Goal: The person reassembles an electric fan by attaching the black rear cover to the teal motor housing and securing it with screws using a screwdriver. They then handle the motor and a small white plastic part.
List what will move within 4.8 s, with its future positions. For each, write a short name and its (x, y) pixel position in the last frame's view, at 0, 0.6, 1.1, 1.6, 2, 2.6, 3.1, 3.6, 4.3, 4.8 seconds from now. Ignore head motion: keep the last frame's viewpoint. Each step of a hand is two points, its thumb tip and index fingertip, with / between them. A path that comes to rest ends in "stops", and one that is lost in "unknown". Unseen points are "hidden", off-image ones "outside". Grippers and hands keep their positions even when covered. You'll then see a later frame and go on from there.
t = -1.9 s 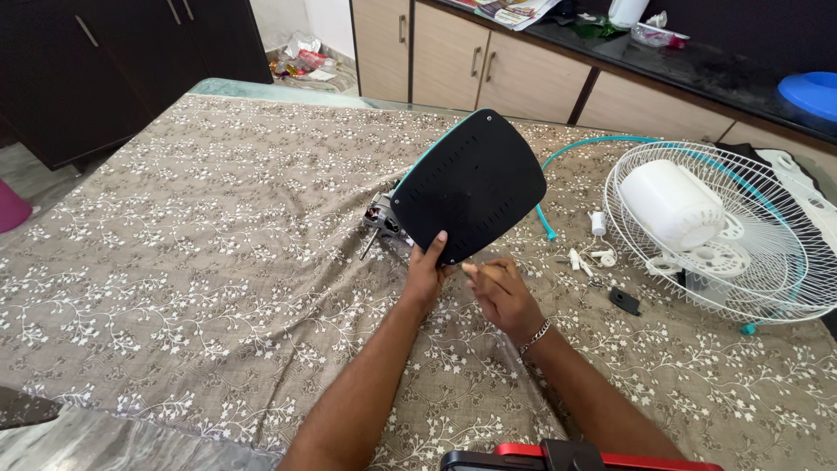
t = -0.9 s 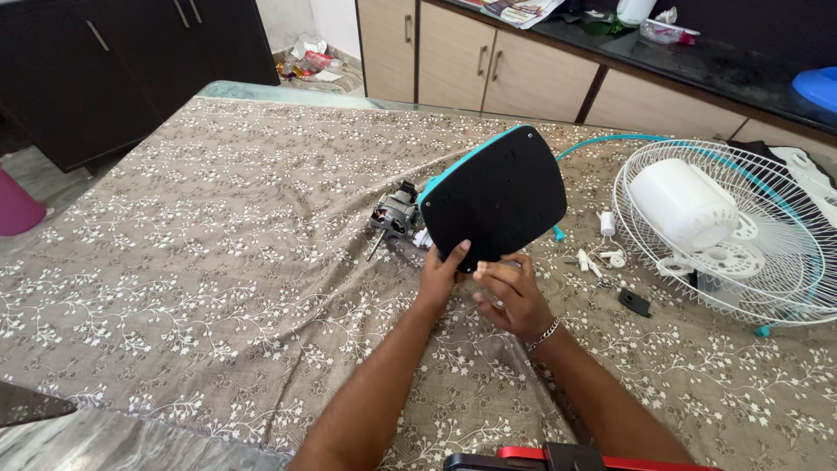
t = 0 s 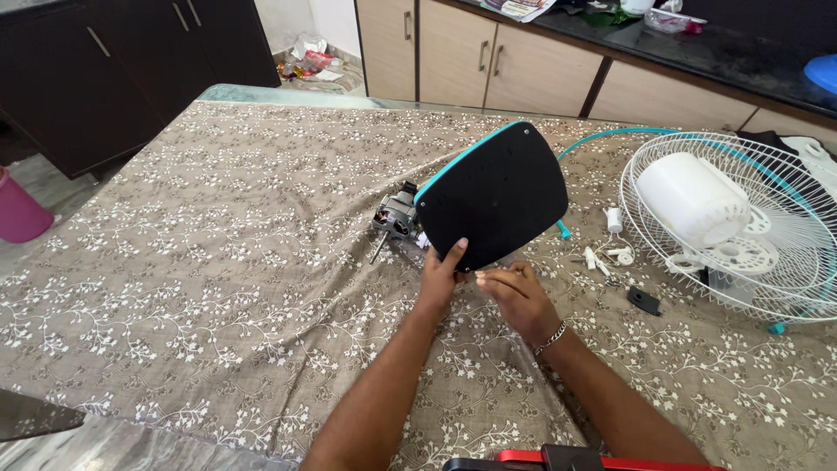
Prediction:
teal fan base with black cover: (490, 195) (498, 198) (498, 201) (496, 201) (496, 201) (502, 220) (492, 234) (495, 233) (505, 216) (491, 223)
green-handled screwdriver: (494, 273) (496, 271) (500, 269) (493, 274) (488, 282) (564, 247) (615, 281) (604, 297) (556, 255) (597, 260)
left hand: (463, 241)/(461, 236) (469, 242)/(466, 238) (469, 244)/(464, 239) (468, 242)/(463, 239) (466, 242)/(462, 239) (463, 250)/(453, 231) (452, 260)/(443, 233) (465, 267)/(444, 246) (478, 241)/(468, 242) (513, 256)/(508, 248)
right hand: (485, 290)/(482, 283) (485, 296)/(486, 289) (486, 290)/(487, 279) (489, 287)/(490, 282) (482, 297)/(491, 291) (551, 252)/(549, 245) (599, 301)/(610, 307) (594, 303)/(605, 310) (550, 259)/(538, 263) (584, 252)/(575, 255)

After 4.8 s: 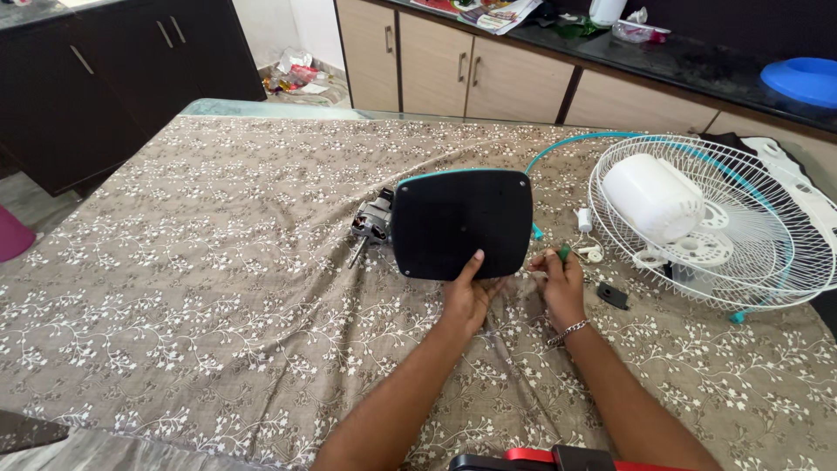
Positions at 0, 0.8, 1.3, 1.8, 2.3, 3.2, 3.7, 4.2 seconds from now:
green-handled screwdriver: (564, 255) (546, 265) (541, 267) (542, 264) (538, 265) (544, 264) (540, 265) (533, 268)
right hand: (551, 248)/(543, 251) (530, 264)/(528, 266) (516, 267)/(515, 265) (521, 264)/(518, 262) (518, 264)/(517, 259) (518, 271)/(528, 251) (515, 273)/(522, 255) (513, 270)/(521, 259)

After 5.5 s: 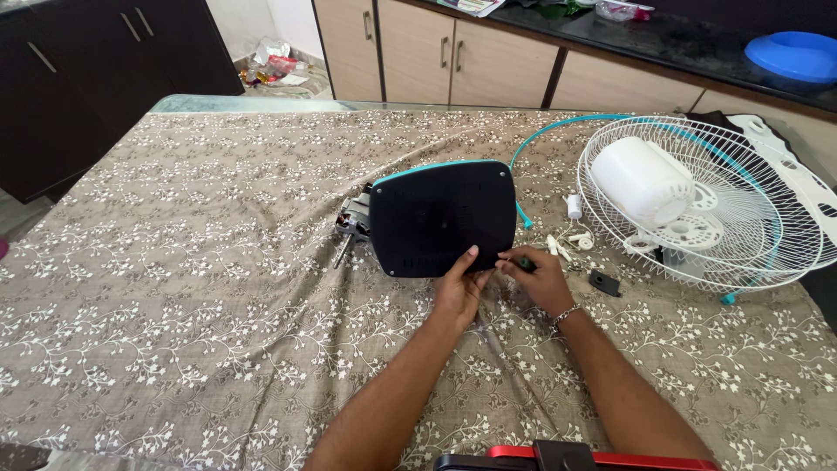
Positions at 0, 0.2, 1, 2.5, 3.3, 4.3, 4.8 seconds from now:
green-handled screwdriver: (523, 263) (556, 258) (552, 267) (528, 265) (519, 264) stops
left hand: (474, 249)/(476, 246) (482, 255)/(473, 244) (493, 257)/(473, 240) stops
right hand: (502, 266)/(502, 255) (537, 241)/(529, 242) (537, 264)/(532, 255) (514, 267)/(519, 255) (521, 276)/(524, 260) (515, 281)/(513, 271) (509, 279)/(511, 266)

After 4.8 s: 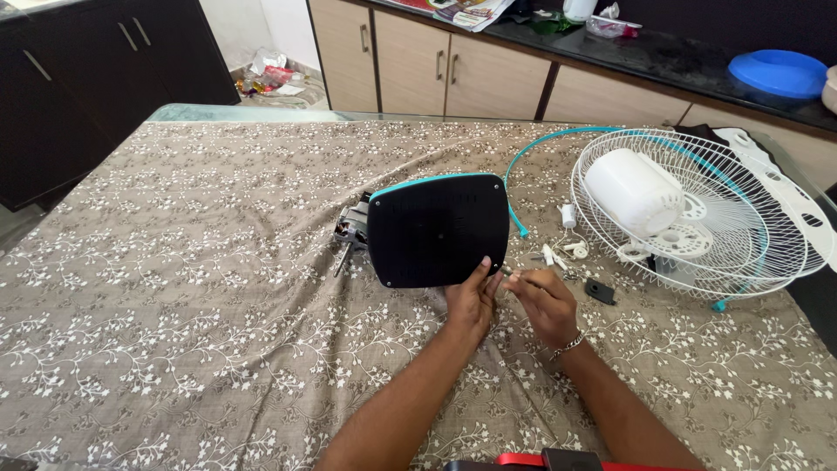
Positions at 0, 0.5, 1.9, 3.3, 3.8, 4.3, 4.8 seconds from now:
right hand: (506, 290)/(508, 276) (509, 285)/(518, 263) (510, 291)/(513, 279) (514, 289)/(519, 283) (513, 292)/(507, 286) (511, 288)/(513, 278) (515, 292)/(515, 282)

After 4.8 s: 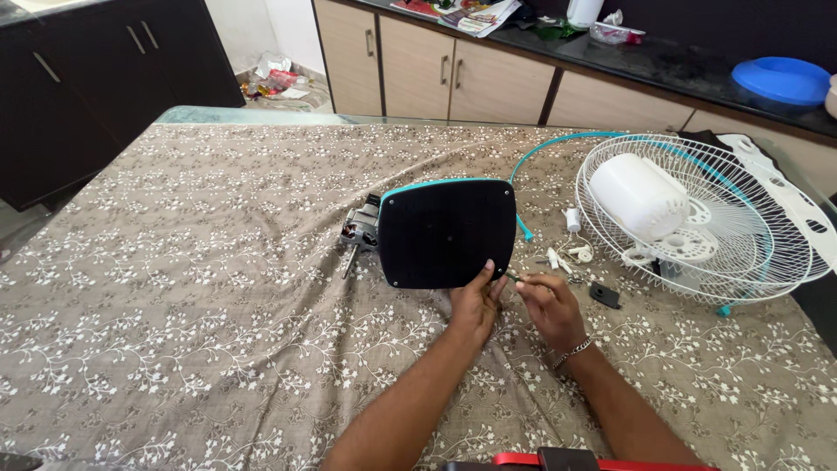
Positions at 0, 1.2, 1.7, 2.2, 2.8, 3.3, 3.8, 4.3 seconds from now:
teal fan base with black cover: (447, 233) (450, 237) (451, 239) (453, 245) stops
green-handled screwdriver: (518, 279) (534, 281) (555, 294) (557, 310) stops
left hand: (490, 266)/(476, 256) (495, 270)/(482, 262) (491, 267)/(491, 268) (468, 260)/(466, 260) (412, 227)/(400, 218) (372, 231)/(352, 223) (362, 247)/(352, 251) (342, 222)/(334, 217)
right hand: (520, 294)/(521, 284) (520, 287)/(539, 271) (545, 294)/(546, 272) (607, 322)/(577, 291) outside outside outside/(692, 387) (501, 247)/(527, 199)

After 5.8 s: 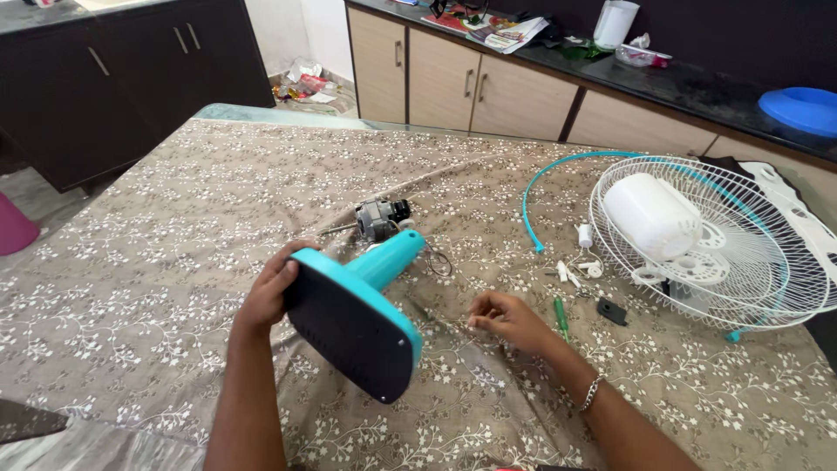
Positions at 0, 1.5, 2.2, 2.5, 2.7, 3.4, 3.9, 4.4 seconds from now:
teal fan base with black cover: (356, 314) (264, 306) stops
metal fan motor with white bracket: (381, 218) (381, 218) (387, 212) (392, 215) (392, 216) (451, 238) (475, 265) (460, 261)
left hand: (294, 261)/(315, 247) (403, 262)/(397, 232) (407, 219)/(358, 196) (420, 224)/(373, 190) (417, 224)/(374, 189) (459, 270)/(464, 194) (459, 304)/(500, 241) (418, 250)/(405, 240)
right hand: (471, 321)/(471, 316) (470, 319)/(473, 317) (471, 329)/(477, 325) (469, 328)/(477, 326) (469, 329)/(477, 325) (493, 287)/(502, 277) (496, 284)/(506, 273) (495, 289)/(505, 281)

